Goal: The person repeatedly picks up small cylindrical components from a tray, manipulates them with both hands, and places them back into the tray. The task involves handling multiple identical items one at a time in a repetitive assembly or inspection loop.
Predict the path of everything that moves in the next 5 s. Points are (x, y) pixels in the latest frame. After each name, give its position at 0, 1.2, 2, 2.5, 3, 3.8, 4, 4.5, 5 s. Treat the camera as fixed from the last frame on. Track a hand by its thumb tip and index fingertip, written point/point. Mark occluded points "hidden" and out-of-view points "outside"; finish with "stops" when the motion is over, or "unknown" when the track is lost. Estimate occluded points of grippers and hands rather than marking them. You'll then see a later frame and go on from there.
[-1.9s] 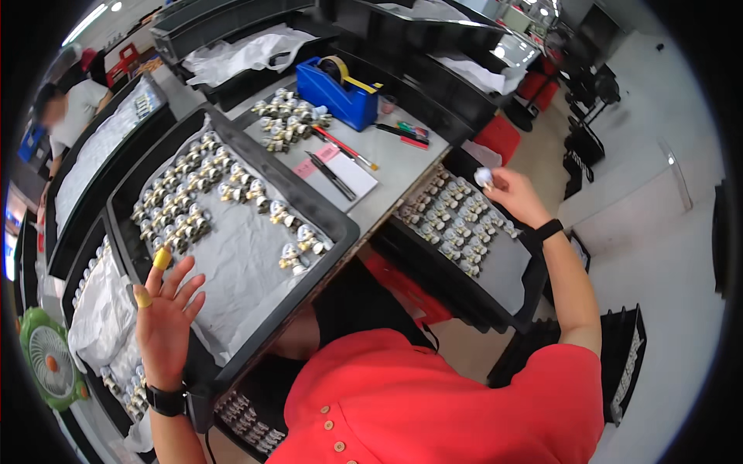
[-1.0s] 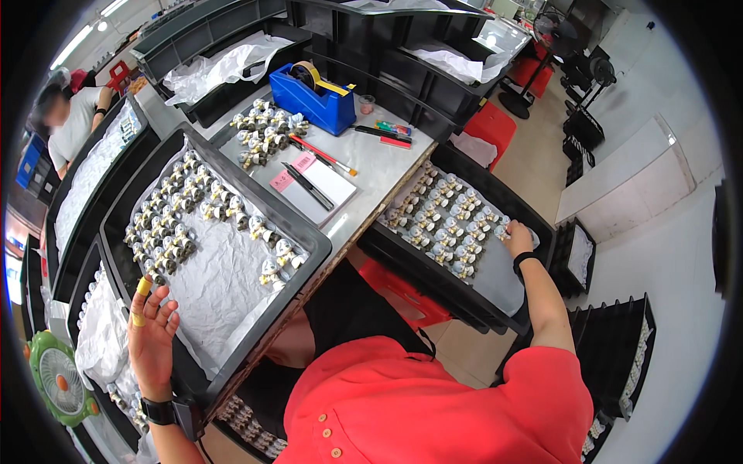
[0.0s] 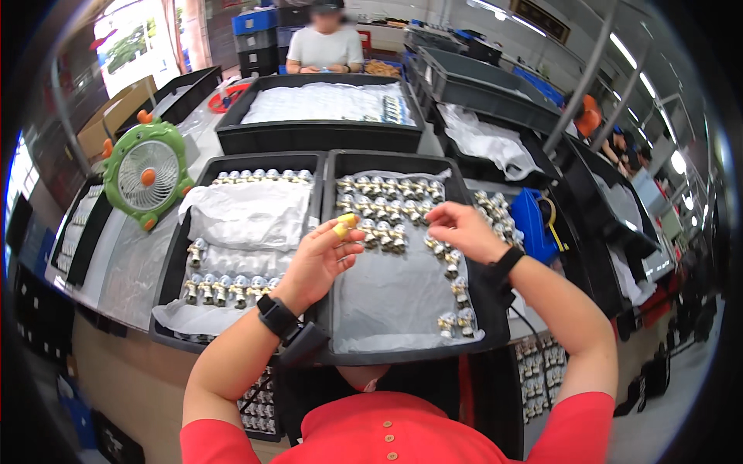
small white and gold figurine with pale blue hair: (447, 325) (368, 298) (383, 242) (381, 249) (379, 245) (380, 247) (380, 246) (379, 245) (380, 226)
left hand: (339, 226)/(354, 219) (380, 271)/(379, 252) (369, 251)/(370, 226) (366, 250)/(370, 230) (360, 240)/(369, 225) (369, 255)/(369, 223) (370, 255)/(368, 223) (369, 257)/(369, 224) (359, 261)/(374, 211)
right hand: (431, 234)/(429, 220) (416, 288)/(400, 274) (384, 254)/(385, 229) (384, 267)/(388, 239) (386, 265)/(385, 230) (385, 263)/(382, 232) (385, 262)/(382, 231) (384, 260)/(379, 232) (386, 245)/(383, 218)

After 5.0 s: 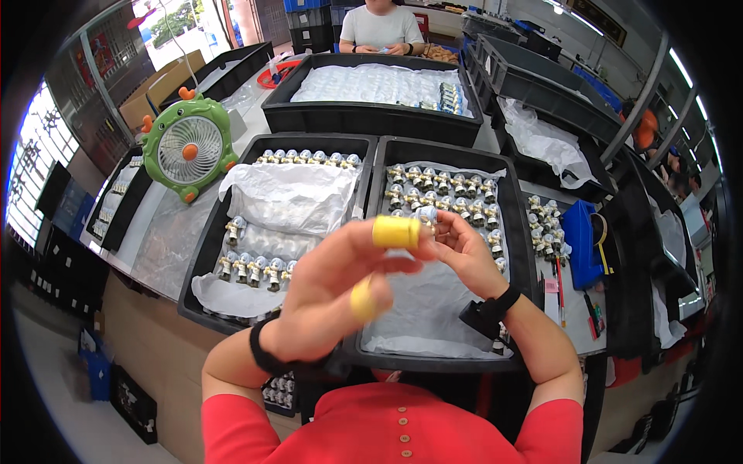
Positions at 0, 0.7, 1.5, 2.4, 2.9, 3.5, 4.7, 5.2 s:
small white and gold figurine with pale blue hair: (427, 222) (430, 225) (432, 226) (421, 234) (422, 236) (423, 236) (427, 239) (424, 242)
right hand: (431, 244)/(431, 214) (436, 245)/(436, 212) (437, 246)/(435, 211) (428, 252)/(424, 222) (428, 254)/(423, 223) (429, 253)/(436, 228) (434, 258)/(447, 230) (433, 262)/(442, 230)

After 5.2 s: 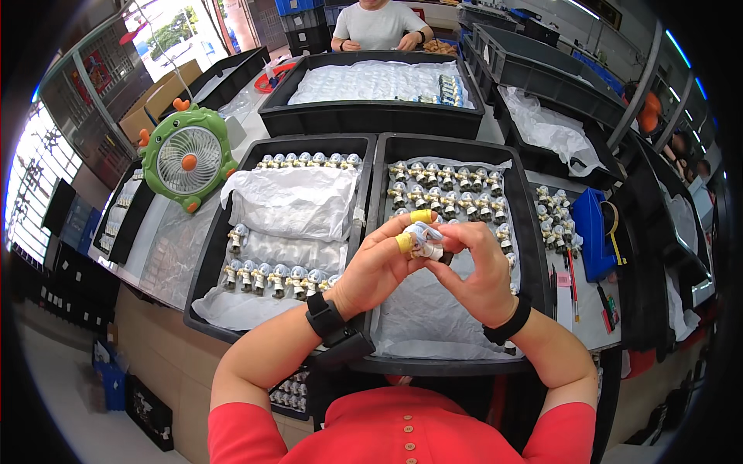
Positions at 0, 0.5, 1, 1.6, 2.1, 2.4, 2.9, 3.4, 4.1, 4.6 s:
left hand: (407, 236)/(431, 213) (405, 227)/(424, 202) (409, 228)/(423, 205) (416, 231)/(416, 224) (415, 230)/(417, 227) (416, 231)/(417, 227) (416, 232)/(418, 226) (417, 231)/(421, 214) (416, 234)/(422, 217) (418, 231)/(421, 225)
right hand: (435, 263)/(442, 229) (435, 255)/(446, 226) (437, 249)/(444, 227) (439, 249)/(436, 235) (443, 247)/(436, 239) (443, 247)/(437, 240) (444, 247)/(441, 245) (441, 249)/(444, 240) (447, 247)/(445, 241) (447, 242)/(443, 244)

